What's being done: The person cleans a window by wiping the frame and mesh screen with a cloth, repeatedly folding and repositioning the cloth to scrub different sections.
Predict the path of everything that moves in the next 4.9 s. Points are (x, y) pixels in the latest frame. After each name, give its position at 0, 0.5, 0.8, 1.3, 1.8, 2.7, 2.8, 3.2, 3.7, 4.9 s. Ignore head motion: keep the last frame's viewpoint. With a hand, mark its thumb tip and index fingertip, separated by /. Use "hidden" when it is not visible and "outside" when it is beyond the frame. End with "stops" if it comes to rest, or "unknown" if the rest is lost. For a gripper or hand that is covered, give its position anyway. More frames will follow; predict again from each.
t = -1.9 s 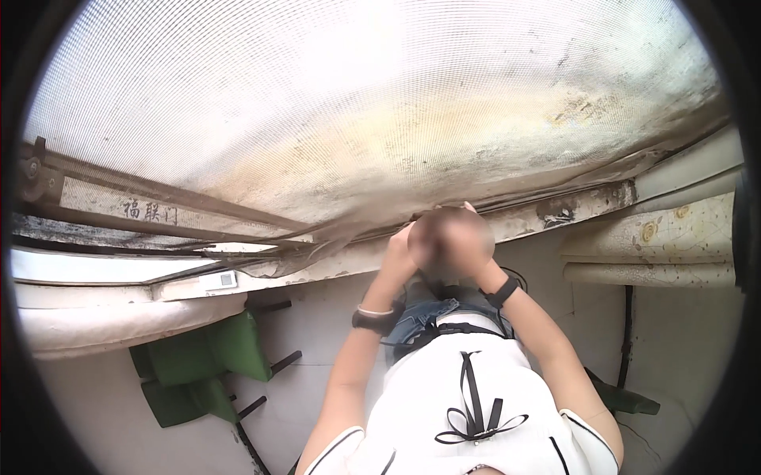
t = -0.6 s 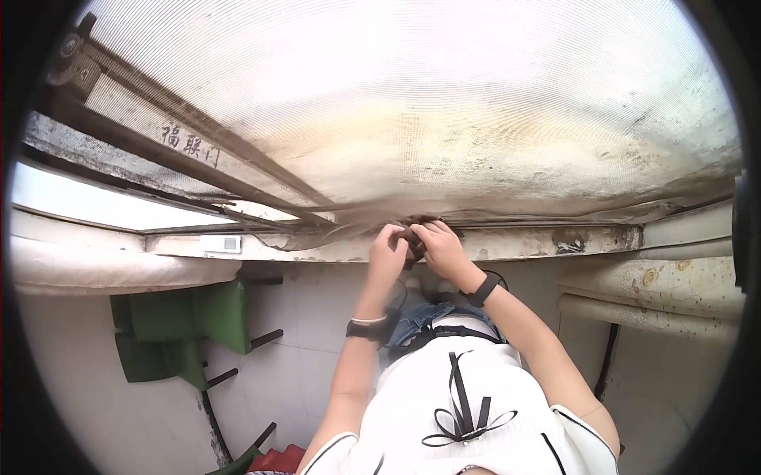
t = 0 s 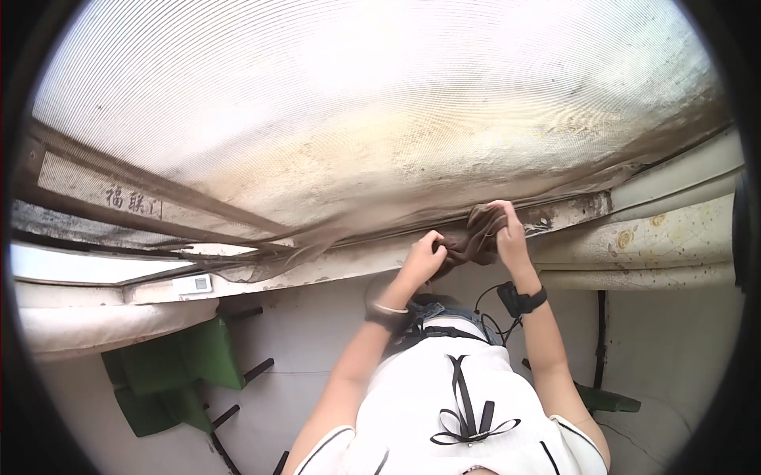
brown cloth: (473, 240) (395, 251) (391, 231) (450, 113) (396, 257) (386, 195) (381, 189) (381, 219) (412, 108) hidden
left hand: (442, 246)/(440, 238) (358, 277)/(352, 273) (341, 244)/(345, 233) (386, 156)/(377, 116) (377, 255)/(372, 249) (375, 242)/(353, 208) (358, 236)/(320, 200) (396, 244)/(381, 224) (381, 164)/(323, 98) unknown
right hand: (503, 220)/(494, 204) (396, 244)/(383, 234) (441, 217)/(427, 199) (455, 160)/(458, 137) (416, 262)/(407, 259) (437, 226)/(415, 197) (452, 218)/(435, 179) (399, 233)/(393, 211) (442, 140)/(475, 72) unknown

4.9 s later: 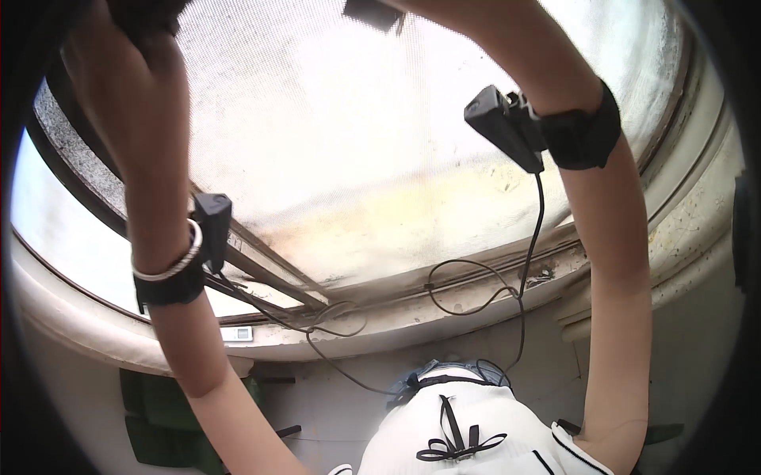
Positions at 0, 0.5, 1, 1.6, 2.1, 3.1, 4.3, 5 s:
brown cloth: (152, 17) (154, 29) (156, 40) (319, 213) (285, 171) (379, 278) (294, 317) (471, 235)

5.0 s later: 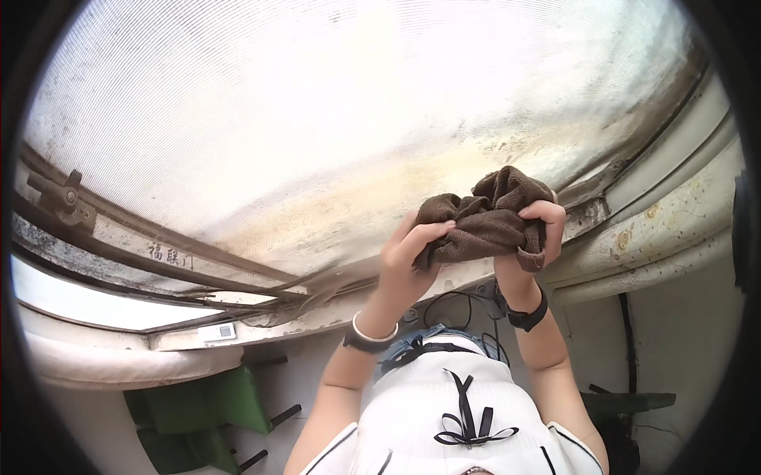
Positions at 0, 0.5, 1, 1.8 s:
brown cloth: (487, 222) (281, 285) (301, 288) (336, 260)
left hand: (435, 241)/(448, 225) (271, 305)/(262, 303) (305, 304)/(287, 293) (345, 269)/(329, 261)
right hand: (484, 216)/(521, 211) (305, 284)/(296, 264) (311, 287)/(303, 281) (339, 266)/(335, 266)

